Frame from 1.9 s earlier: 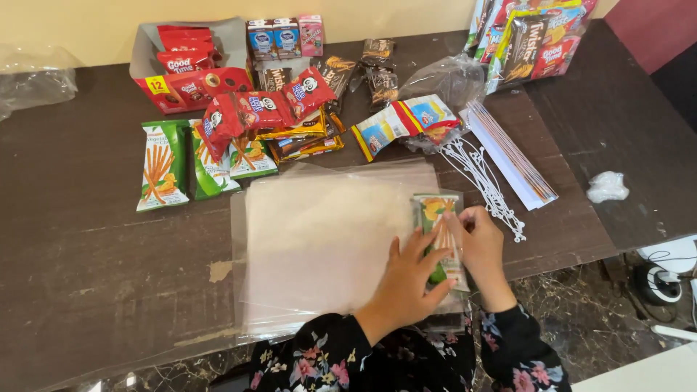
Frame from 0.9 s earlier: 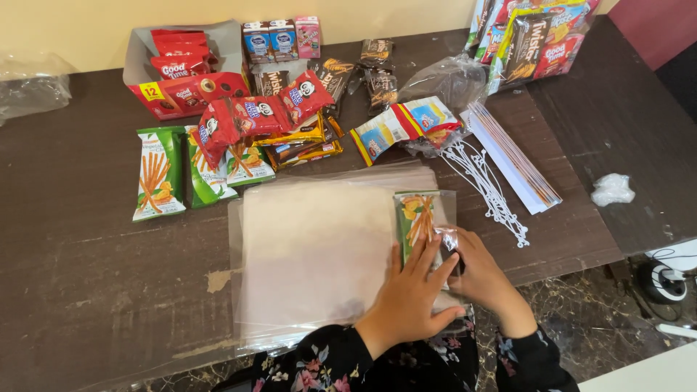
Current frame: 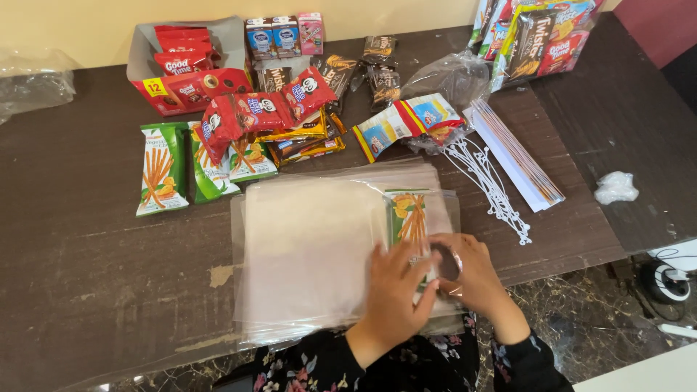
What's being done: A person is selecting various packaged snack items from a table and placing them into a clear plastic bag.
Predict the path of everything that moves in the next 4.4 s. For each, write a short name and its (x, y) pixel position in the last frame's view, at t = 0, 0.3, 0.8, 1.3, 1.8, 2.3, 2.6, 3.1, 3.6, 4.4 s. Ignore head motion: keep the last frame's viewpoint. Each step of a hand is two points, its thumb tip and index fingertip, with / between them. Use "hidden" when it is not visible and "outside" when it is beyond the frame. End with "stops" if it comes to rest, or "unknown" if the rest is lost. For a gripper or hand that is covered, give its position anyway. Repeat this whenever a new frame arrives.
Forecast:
green snack stick packet: (409, 237) (407, 237) (399, 236) (397, 234) (392, 233) (393, 234) (388, 243) (378, 249) (361, 248) (346, 244)
left hand: (437, 280)/(437, 257) (429, 283)/(407, 235) (437, 290)/(421, 241) (443, 296)/(429, 246) (443, 303)/(437, 260) (447, 318)/(461, 294) (454, 341)/(470, 319) (460, 355)/(470, 325) (455, 355)/(471, 330) (456, 363)/(471, 336)
right hand: (432, 278)/(425, 242) (432, 282)/(424, 242) (427, 285)/(416, 240) (427, 248)/(412, 223) (434, 266)/(420, 230) (423, 271)/(412, 250) (414, 252)/(400, 223) (401, 271)/(398, 261) (389, 282)/(376, 272) (383, 257)/(372, 220)

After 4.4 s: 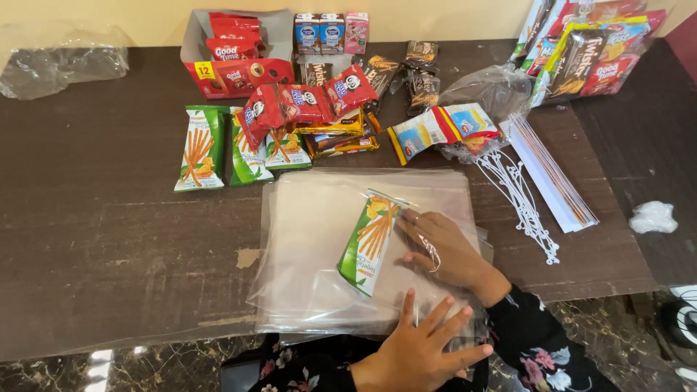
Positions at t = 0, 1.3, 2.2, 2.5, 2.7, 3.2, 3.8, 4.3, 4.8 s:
green snack stick packet: (369, 242) (424, 229) (416, 211) (404, 234) (405, 235) (406, 229) stops
clear plastic bag: (370, 261) (417, 268) (416, 264) (413, 279) (416, 281) (417, 279) (418, 278) stops
left hand: (469, 373)/(489, 347) (394, 325)/(413, 304) (398, 333)/(420, 312) (398, 352)/(416, 338) (394, 340)/(416, 315) (398, 337)/(418, 319) (366, 379)/(405, 317) (420, 161)/(409, 172) (410, 162)/(406, 164)
right hand: (405, 259)/(397, 221) (426, 277)/(432, 249) (408, 265)/(414, 230) (410, 296)/(410, 261) (409, 294)/(423, 249) (414, 275)/(426, 236) (413, 273)/(426, 236) (414, 273)/(425, 237) (410, 278)/(427, 235)

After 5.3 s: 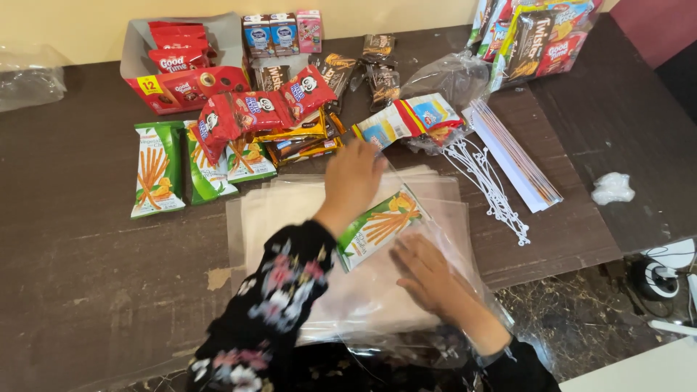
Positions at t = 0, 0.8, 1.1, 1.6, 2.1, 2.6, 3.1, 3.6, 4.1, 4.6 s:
green snack stick packet: (380, 225) (373, 221) (373, 220) (372, 218) (366, 213) (360, 212) (363, 206) (362, 208) (361, 206) (357, 203)
clear plastic bag: (405, 275) (399, 270) (400, 270) (398, 266) stops
left hand: (384, 159)/(376, 154) (384, 218)/(367, 187) (385, 220)/(367, 187) (434, 294)/(429, 253) (438, 312)/(449, 261) (440, 317)/(450, 268) (349, 261)/(345, 231) (346, 271)/(329, 243) (358, 283)/(325, 247) (360, 286)/(324, 248)
right hand: (390, 282)/(391, 247) (385, 268)/(390, 229) (381, 275)/(380, 240) (386, 260)/(388, 244) (387, 251)/(380, 237) (392, 249)/(366, 249) (370, 264)/(373, 220) (369, 275)/(351, 253) (361, 271)/(349, 243) (352, 260)/(349, 222)

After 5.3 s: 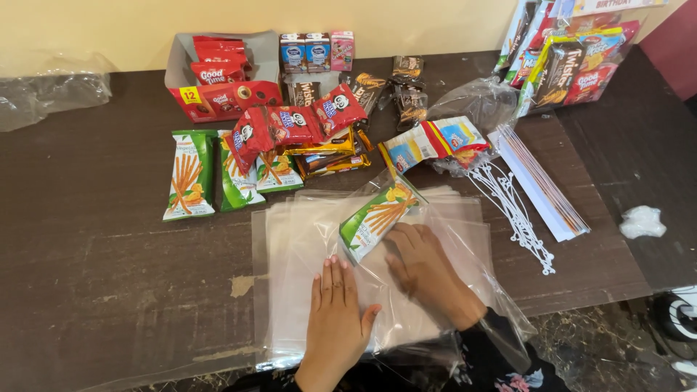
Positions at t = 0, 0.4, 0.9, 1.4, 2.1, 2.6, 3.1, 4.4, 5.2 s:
green snack stick packet: (380, 219) (375, 214) (372, 212) (373, 209) (370, 212) (372, 214) (380, 203) stops
left hand: (379, 304)/(346, 263) (380, 304)/(345, 263) (380, 305)/(349, 264) (381, 292)/(382, 261) (431, 286)/(438, 290) (427, 269)/(435, 273) (433, 277)/(438, 284) (371, 264)/(340, 232) (369, 265)/(339, 231)
right hand: (388, 252)/(380, 238) (405, 232)/(384, 219) (373, 259)/(379, 231) (377, 259)/(375, 230) (376, 260)/(373, 228) (387, 243)/(376, 221) (394, 238)/(388, 212) (373, 240)/(363, 214) (378, 270)/(356, 243)

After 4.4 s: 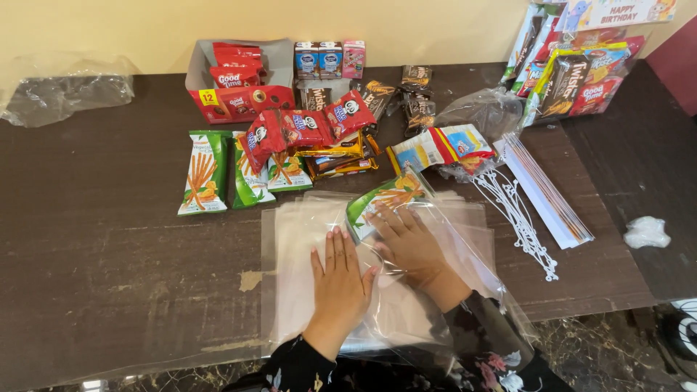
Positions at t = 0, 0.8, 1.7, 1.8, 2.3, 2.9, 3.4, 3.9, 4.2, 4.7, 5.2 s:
right hand: (378, 243)/(369, 216) (382, 272)/(361, 245) (395, 243)/(401, 208) (396, 241)/(409, 201) (395, 243)/(409, 207) (378, 263)/(369, 231) (391, 259)/(387, 226) (393, 231)/(396, 208) (396, 232)/(410, 202) (384, 259)/(383, 224) (382, 258)/(384, 218)

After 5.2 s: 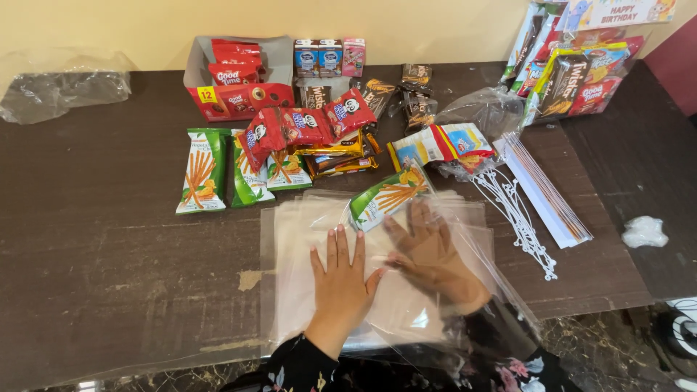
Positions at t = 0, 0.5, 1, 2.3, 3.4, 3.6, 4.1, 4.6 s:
clear plastic bag: (425, 277) (425, 278) (425, 283) (426, 294) (426, 290) stops
left hand: (383, 268)/(359, 233) (381, 268)/(359, 234) (377, 280)/(356, 245) (403, 206)/(413, 178) (352, 269)/(354, 257) (329, 270)/(330, 259) (267, 264)/(265, 247) (265, 263)/(265, 248)
right hand: (383, 256)/(386, 215) (398, 272)/(398, 230) (425, 311)/(420, 267) (477, 338)/(481, 297) (534, 345)/(527, 330) (556, 340)/(549, 327) (592, 248)/(583, 240) (564, 246)/(558, 236)

